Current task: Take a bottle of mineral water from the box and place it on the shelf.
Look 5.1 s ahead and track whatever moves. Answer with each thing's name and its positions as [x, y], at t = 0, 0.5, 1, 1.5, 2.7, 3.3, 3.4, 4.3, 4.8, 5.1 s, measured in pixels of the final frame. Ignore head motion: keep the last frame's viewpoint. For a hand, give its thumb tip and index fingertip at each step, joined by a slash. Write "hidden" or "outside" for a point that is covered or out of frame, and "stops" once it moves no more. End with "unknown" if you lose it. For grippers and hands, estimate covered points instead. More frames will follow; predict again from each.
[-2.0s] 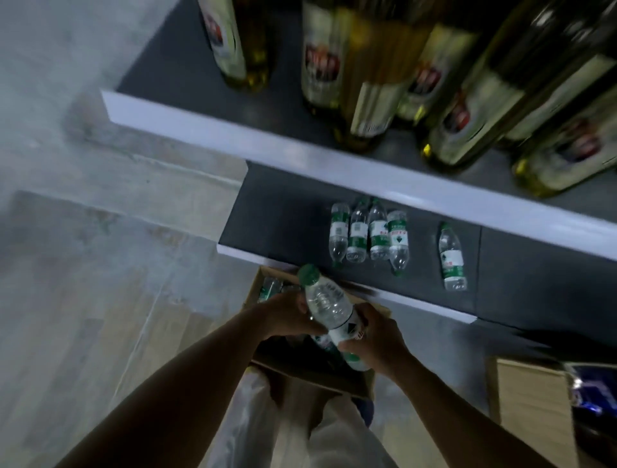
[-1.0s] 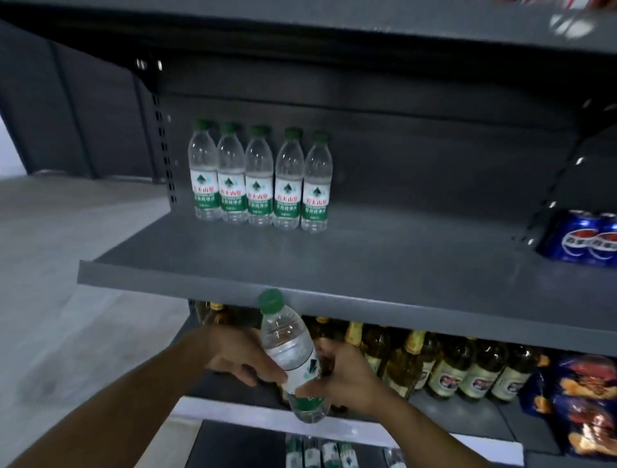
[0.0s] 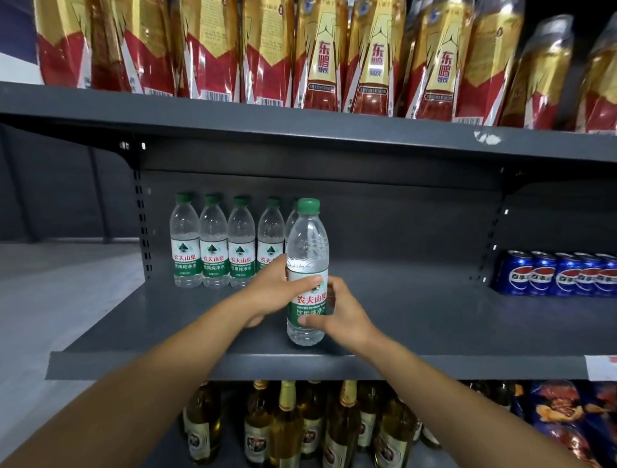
clear water bottle with green cap: [307, 274] [322, 266] [331, 259] [330, 252] [324, 246] stops
left hand: [320, 278]/[316, 259] [329, 278]/[323, 258] [314, 298]/[308, 288] [309, 307]/[306, 300] [308, 305]/[307, 300] [307, 304]/[307, 301] [307, 304]/[307, 301] [305, 308]/[305, 303] [286, 335]/[294, 332] [291, 377]/[299, 377]
right hand: [297, 319]/[313, 282] [313, 305]/[319, 275] [322, 292]/[329, 269] [322, 282]/[332, 263] [315, 276]/[328, 264] [315, 277]/[327, 266] [315, 280]/[327, 268] [328, 318]/[347, 294] [329, 333]/[329, 324] [323, 380]/[316, 374]

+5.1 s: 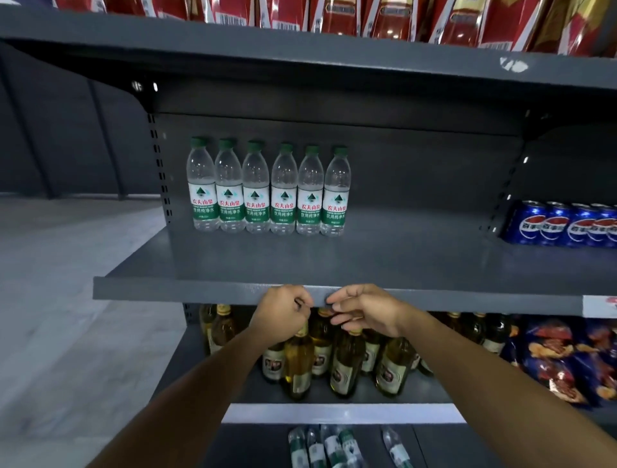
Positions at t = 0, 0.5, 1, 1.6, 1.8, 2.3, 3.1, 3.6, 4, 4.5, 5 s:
left hand: [305, 304]/[311, 304] [313, 380]/[315, 382] outside outside outside outside outside outside outside outside outside
right hand: [333, 307]/[327, 302] [338, 412]/[333, 408] outside outside outside outside outside outside outside outside outside

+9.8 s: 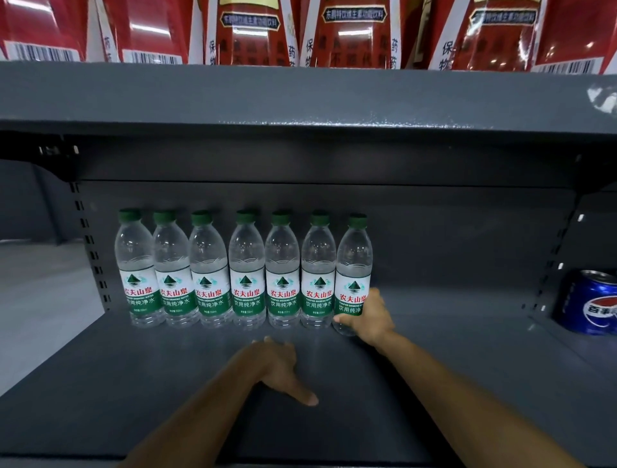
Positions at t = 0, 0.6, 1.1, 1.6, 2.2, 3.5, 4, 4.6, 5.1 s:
left hand: [314, 398]/[286, 338] [314, 400]/[286, 336] [314, 400]/[286, 337] [315, 399]/[287, 336] [314, 399]/[285, 338] [303, 401]/[309, 400] outside outside outside
right hand: [334, 318]/[358, 297] [337, 317]/[358, 295] [337, 315]/[358, 294] [336, 318]/[356, 297] [344, 333]/[369, 307] [370, 399]/[373, 399] outside outside outside

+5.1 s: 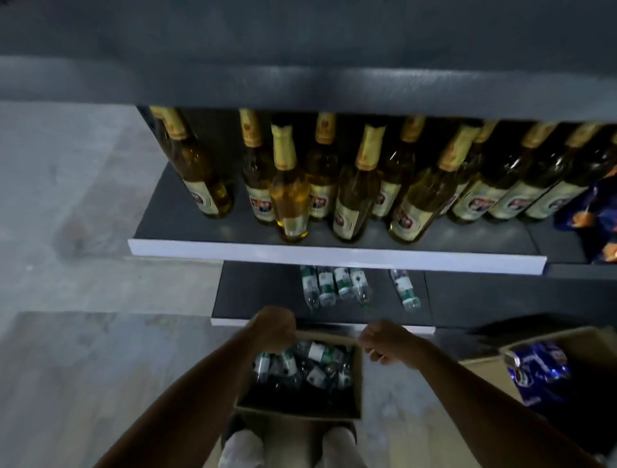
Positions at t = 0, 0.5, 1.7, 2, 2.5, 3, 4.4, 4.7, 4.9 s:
clear water bottle with green cap: [288, 364] [288, 364] [282, 360] [283, 365] [290, 374] [277, 374] hidden hidden outside
left hand: [291, 329]/[288, 334] [243, 382]/[250, 376] [256, 364]/[258, 363] [253, 366]/[259, 364] [255, 374]/[260, 373] [233, 356]/[241, 352] unknown
right hand: [360, 341]/[364, 350] [303, 413]/[306, 404] [283, 376]/[279, 372] [278, 368]/[278, 364] [295, 369]/[290, 362] [285, 390]/[288, 362] unknown

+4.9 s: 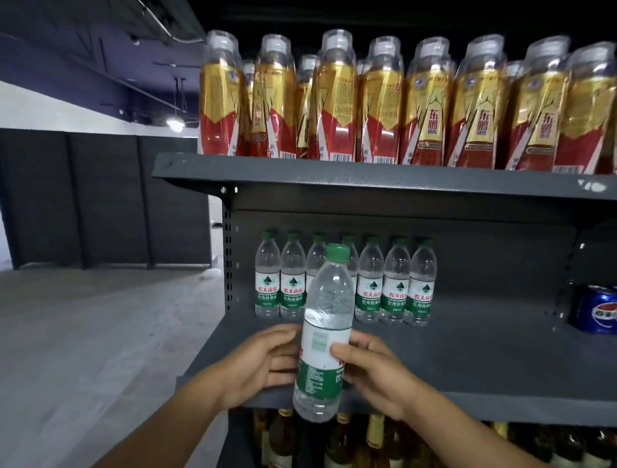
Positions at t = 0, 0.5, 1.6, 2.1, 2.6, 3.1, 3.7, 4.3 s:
clear water bottle with green cap: [325, 334] [312, 301] [274, 302] [260, 293] [262, 285] stops
left hand: [300, 337]/[310, 332] [321, 348]/[292, 302] [278, 345]/[261, 322] [268, 333]/[252, 316] [270, 324]/[256, 306] [274, 320]/[259, 302] stops
right hand: [322, 351]/[314, 337] [296, 318]/[312, 307] [296, 351]/[306, 360] [302, 354]/[306, 355] stops

